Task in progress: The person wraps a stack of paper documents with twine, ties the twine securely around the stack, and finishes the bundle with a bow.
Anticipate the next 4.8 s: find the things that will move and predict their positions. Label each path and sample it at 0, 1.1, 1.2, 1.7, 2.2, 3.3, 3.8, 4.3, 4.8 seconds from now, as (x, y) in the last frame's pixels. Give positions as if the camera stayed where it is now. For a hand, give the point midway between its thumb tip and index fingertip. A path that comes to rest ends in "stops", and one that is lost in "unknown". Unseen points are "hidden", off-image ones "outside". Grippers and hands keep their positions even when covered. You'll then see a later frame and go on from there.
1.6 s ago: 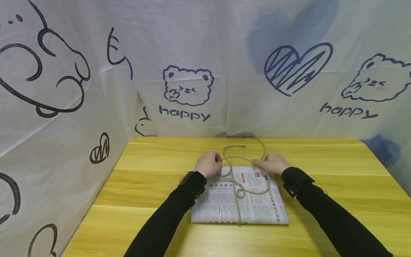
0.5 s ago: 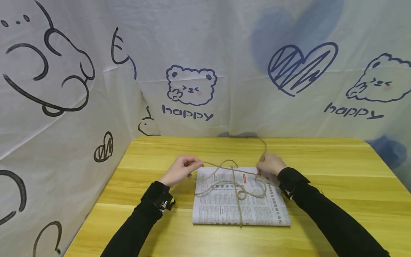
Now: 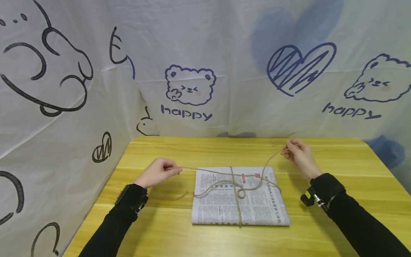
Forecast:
left hand: (181, 170) (176, 168) (186, 170) (201, 178) (187, 165) (141, 135) (162, 119) (190, 141) (200, 161)

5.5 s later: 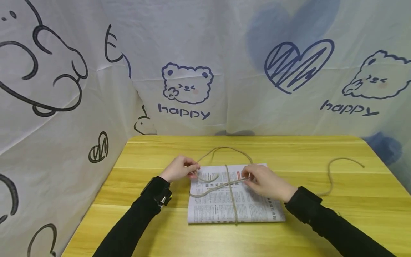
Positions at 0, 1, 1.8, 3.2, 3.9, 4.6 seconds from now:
left hand: (198, 166) (197, 169) (198, 171) (214, 175) (210, 171) (240, 198)
right hand: (240, 178) (227, 182) (229, 176) (238, 186) (253, 196) (272, 199)

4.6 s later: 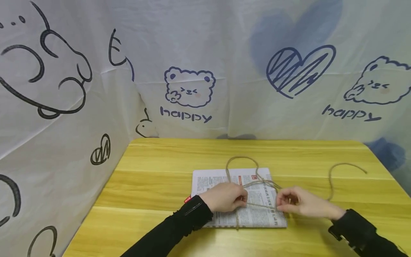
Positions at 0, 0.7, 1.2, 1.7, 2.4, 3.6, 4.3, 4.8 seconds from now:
brown jute twine: (239, 187) (231, 189) stops
left hand: (241, 201) (210, 199) (182, 202) (176, 176) (206, 193) (215, 208) (198, 207) (183, 196)
right hand: (273, 204) (274, 189) (279, 187) (279, 189) (280, 188) (284, 174) (287, 166) (295, 180)

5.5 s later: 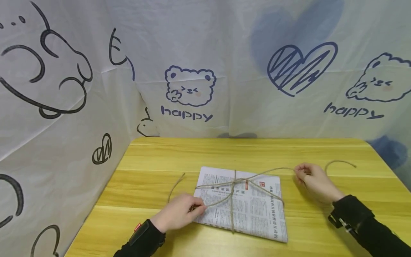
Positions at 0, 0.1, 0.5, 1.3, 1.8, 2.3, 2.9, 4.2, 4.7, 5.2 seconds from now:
folded newspaper stack: (240, 201) (240, 201) (239, 202) (237, 202) (237, 200) (230, 202) (230, 202) (235, 196) stops
brown jute twine: (236, 183) (237, 182) (237, 182) (237, 183) (240, 185) (237, 192) (236, 192) (231, 189) (233, 188) (235, 188)
left hand: (202, 207) (204, 212) (214, 228) (212, 228) (199, 199) (200, 188) (188, 193) (179, 189) (198, 191) (203, 189)
right hand: (289, 168) (287, 163) (275, 147) (254, 171) (258, 189) (257, 200) (262, 194) (263, 193) (259, 186) (261, 189)

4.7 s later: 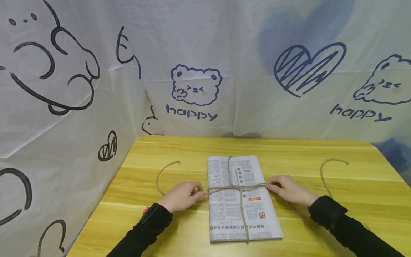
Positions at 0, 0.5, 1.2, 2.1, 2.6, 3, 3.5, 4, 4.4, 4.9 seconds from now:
brown jute twine: (237, 188) (239, 188) (237, 191) (237, 190) (237, 191) (237, 191) (237, 190) (237, 189) (229, 182) (229, 182)
left hand: (202, 190) (207, 189) (195, 189) (199, 173) (192, 159) (176, 146) (183, 142) (184, 140) (178, 138) (185, 136)
right hand: (263, 186) (265, 190) (280, 192) (281, 170) (296, 153) (316, 141) (301, 126) (267, 117) (220, 146) (229, 167)

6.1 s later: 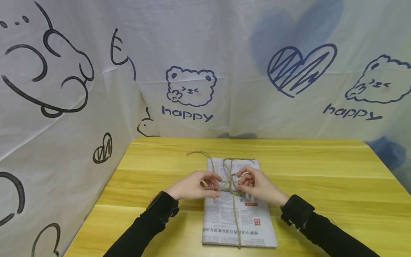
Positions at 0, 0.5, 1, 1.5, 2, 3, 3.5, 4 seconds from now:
left hand: (218, 181) (226, 174) (230, 176) (224, 177) (223, 176) (183, 177) (192, 180) (220, 193)
right hand: (234, 179) (235, 171) (232, 182) (234, 181) (234, 181) (242, 178) (238, 174) (238, 171)

